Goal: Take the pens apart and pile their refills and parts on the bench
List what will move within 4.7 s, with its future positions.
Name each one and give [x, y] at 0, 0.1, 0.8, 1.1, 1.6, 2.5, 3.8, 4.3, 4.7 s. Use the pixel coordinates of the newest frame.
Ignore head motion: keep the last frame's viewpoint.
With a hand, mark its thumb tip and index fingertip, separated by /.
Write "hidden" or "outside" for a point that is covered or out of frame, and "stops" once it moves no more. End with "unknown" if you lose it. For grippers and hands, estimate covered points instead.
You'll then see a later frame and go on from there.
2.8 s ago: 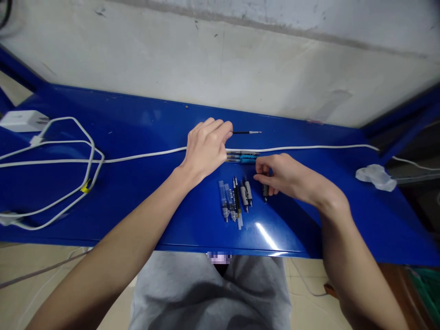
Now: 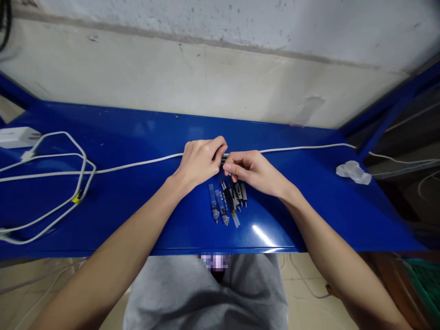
blue pen with clear blue barrel: [222, 159] [222, 159] [222, 159] [222, 159] [222, 159] [235, 144] [228, 142] [224, 144] [228, 146]
left hand: [222, 148]/[223, 152] [222, 147]/[223, 152] [223, 147]/[223, 151] [217, 151]/[217, 149] [208, 180]/[205, 187] [232, 148]/[234, 143] [212, 151]/[218, 155] [210, 148]/[217, 152] [216, 146]/[221, 151]
right hand: [222, 168]/[228, 177] [222, 168]/[228, 177] [222, 180]/[225, 181] [234, 152]/[234, 158] [231, 159]/[233, 161] [242, 142]/[239, 149] [225, 148]/[227, 146] [228, 146]/[225, 145] [231, 149]/[230, 147]

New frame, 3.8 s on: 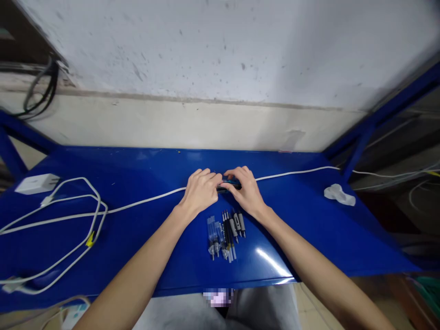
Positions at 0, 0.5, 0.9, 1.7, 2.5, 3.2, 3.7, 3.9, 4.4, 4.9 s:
blue pen grip section: [233, 182] [229, 181] [233, 184] [231, 182] [232, 200] [233, 218] [231, 216] [232, 217] [233, 220] [234, 212]
left hand: [211, 185]/[217, 187] [209, 182]/[216, 185] [215, 180]/[219, 184] [223, 180]/[224, 181] [205, 172]/[210, 178] stops
right hand: [222, 183]/[224, 180] [225, 182]/[222, 179] [227, 184]/[227, 181] [231, 180]/[228, 182] [216, 212]/[219, 215] [219, 235]/[221, 237] [220, 230]/[221, 233] [220, 238]/[224, 234] [224, 235]/[223, 239] [220, 225]/[221, 224]

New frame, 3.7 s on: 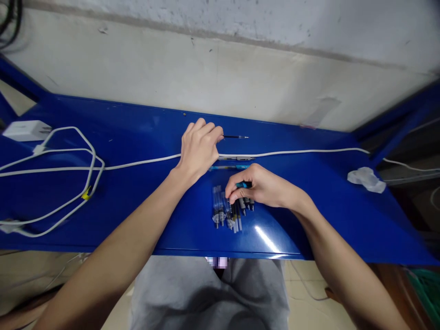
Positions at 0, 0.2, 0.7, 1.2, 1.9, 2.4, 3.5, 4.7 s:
blue pen grip section: [242, 185] [242, 187] [243, 190] [246, 181] [254, 188] stops
black ink refill: [232, 137] [232, 137] [233, 137] [233, 138] [240, 139] [260, 144] [241, 197] [239, 206]
left hand: [215, 136]/[220, 143] [215, 136]/[220, 143] [215, 137]/[222, 144] [216, 137]/[221, 144] [227, 143]/[231, 148] [232, 144]/[234, 144] [226, 143]/[225, 142] [224, 139]/[222, 140]
right hand: [227, 199]/[229, 202] [227, 206]/[231, 204] [231, 205]/[230, 208] [228, 194]/[229, 193] [254, 131]/[252, 125] [278, 126]/[273, 131] [233, 183]/[235, 174] [232, 168]/[238, 171]

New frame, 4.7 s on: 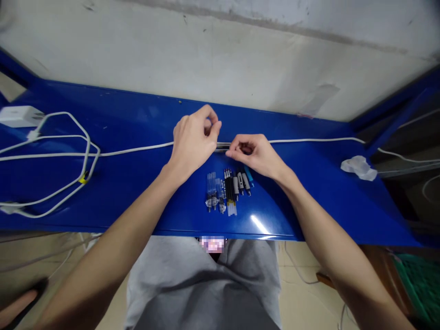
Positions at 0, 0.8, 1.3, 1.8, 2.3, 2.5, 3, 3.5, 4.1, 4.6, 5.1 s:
blue pen with clear blue barrel: hidden [197, 167] [201, 187] stops
blue pen with clear blue barrel: [221, 151] [221, 151] [223, 160] [231, 136] [226, 128] [225, 127] [225, 127] [225, 128] [226, 132] [226, 127] [224, 121]
blue pen grip section: [236, 152] [236, 152] [235, 145] [235, 138] [234, 132] [235, 131] [236, 131] [237, 132] [234, 135] [242, 132] [244, 130]
left hand: [217, 124]/[216, 126] [203, 164]/[200, 167] [198, 128]/[198, 131] [227, 127]/[227, 126] [221, 131]/[220, 140] [216, 137]/[218, 142] [216, 135]/[217, 142] [216, 137]/[218, 143] [217, 137]/[217, 143] [215, 139]/[216, 144] [222, 128]/[229, 130]
right hand: [226, 153]/[232, 157] [238, 142]/[234, 145] [227, 158]/[229, 155] [233, 142]/[232, 140] [237, 132]/[235, 136] [238, 131]/[234, 133] [239, 132]/[237, 134] [233, 135]/[237, 134] [234, 135]/[231, 139] [236, 135]/[235, 136] [248, 135]/[234, 132]

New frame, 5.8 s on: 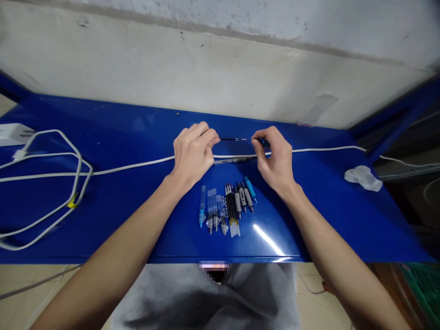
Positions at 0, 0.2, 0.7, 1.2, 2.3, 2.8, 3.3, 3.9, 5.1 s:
blue pen grip section: [263, 142] [272, 149] [252, 165] [241, 184] [259, 192] stops
black ink refill: [230, 139] [232, 141] [228, 137] [228, 137] [229, 139] [238, 147] [242, 173] [241, 183] [241, 211]
left hand: [212, 137]/[216, 145] [213, 138]/[218, 147] [209, 137]/[215, 145] [208, 137]/[215, 145] [211, 137]/[216, 146] [222, 144]/[225, 152] [216, 137]/[231, 127] [217, 138]/[229, 130] [220, 139]/[228, 133]
right hand: [256, 140]/[251, 143] [260, 136]/[256, 143] [228, 170]/[230, 168] [227, 198]/[226, 202] [235, 170]/[235, 172] [247, 163]/[249, 151] [251, 140]/[249, 156] [231, 158]/[236, 174] [226, 190]/[232, 189]

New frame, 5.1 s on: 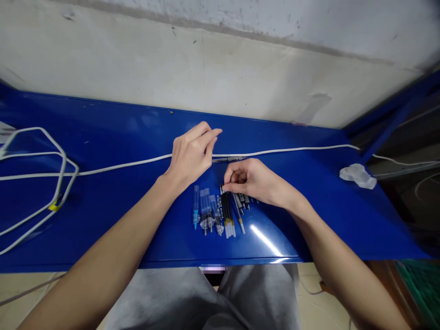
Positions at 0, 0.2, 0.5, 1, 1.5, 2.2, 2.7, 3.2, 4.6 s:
blue pen with clear blue barrel: hidden hidden hidden [173, 176] [197, 207] stops
clear pen with grey grip: [225, 159] [225, 159] [225, 159] [222, 160] [218, 162] [237, 144] [234, 148] [242, 139] [231, 147]
left hand: [215, 137]/[223, 132] [215, 137]/[223, 131] [214, 138]/[222, 132] [187, 167]/[192, 168] [185, 170]/[193, 166] [235, 144]/[233, 143] [223, 149]/[225, 154] [232, 141]/[238, 135] [217, 150]/[226, 150]
right hand: [221, 190]/[228, 189] [221, 190]/[229, 187] [223, 194]/[228, 190] [242, 150]/[237, 149] [237, 159]/[235, 158] [243, 141]/[236, 148] [237, 148]/[234, 156] [246, 140]/[246, 140] [235, 147]/[230, 148]

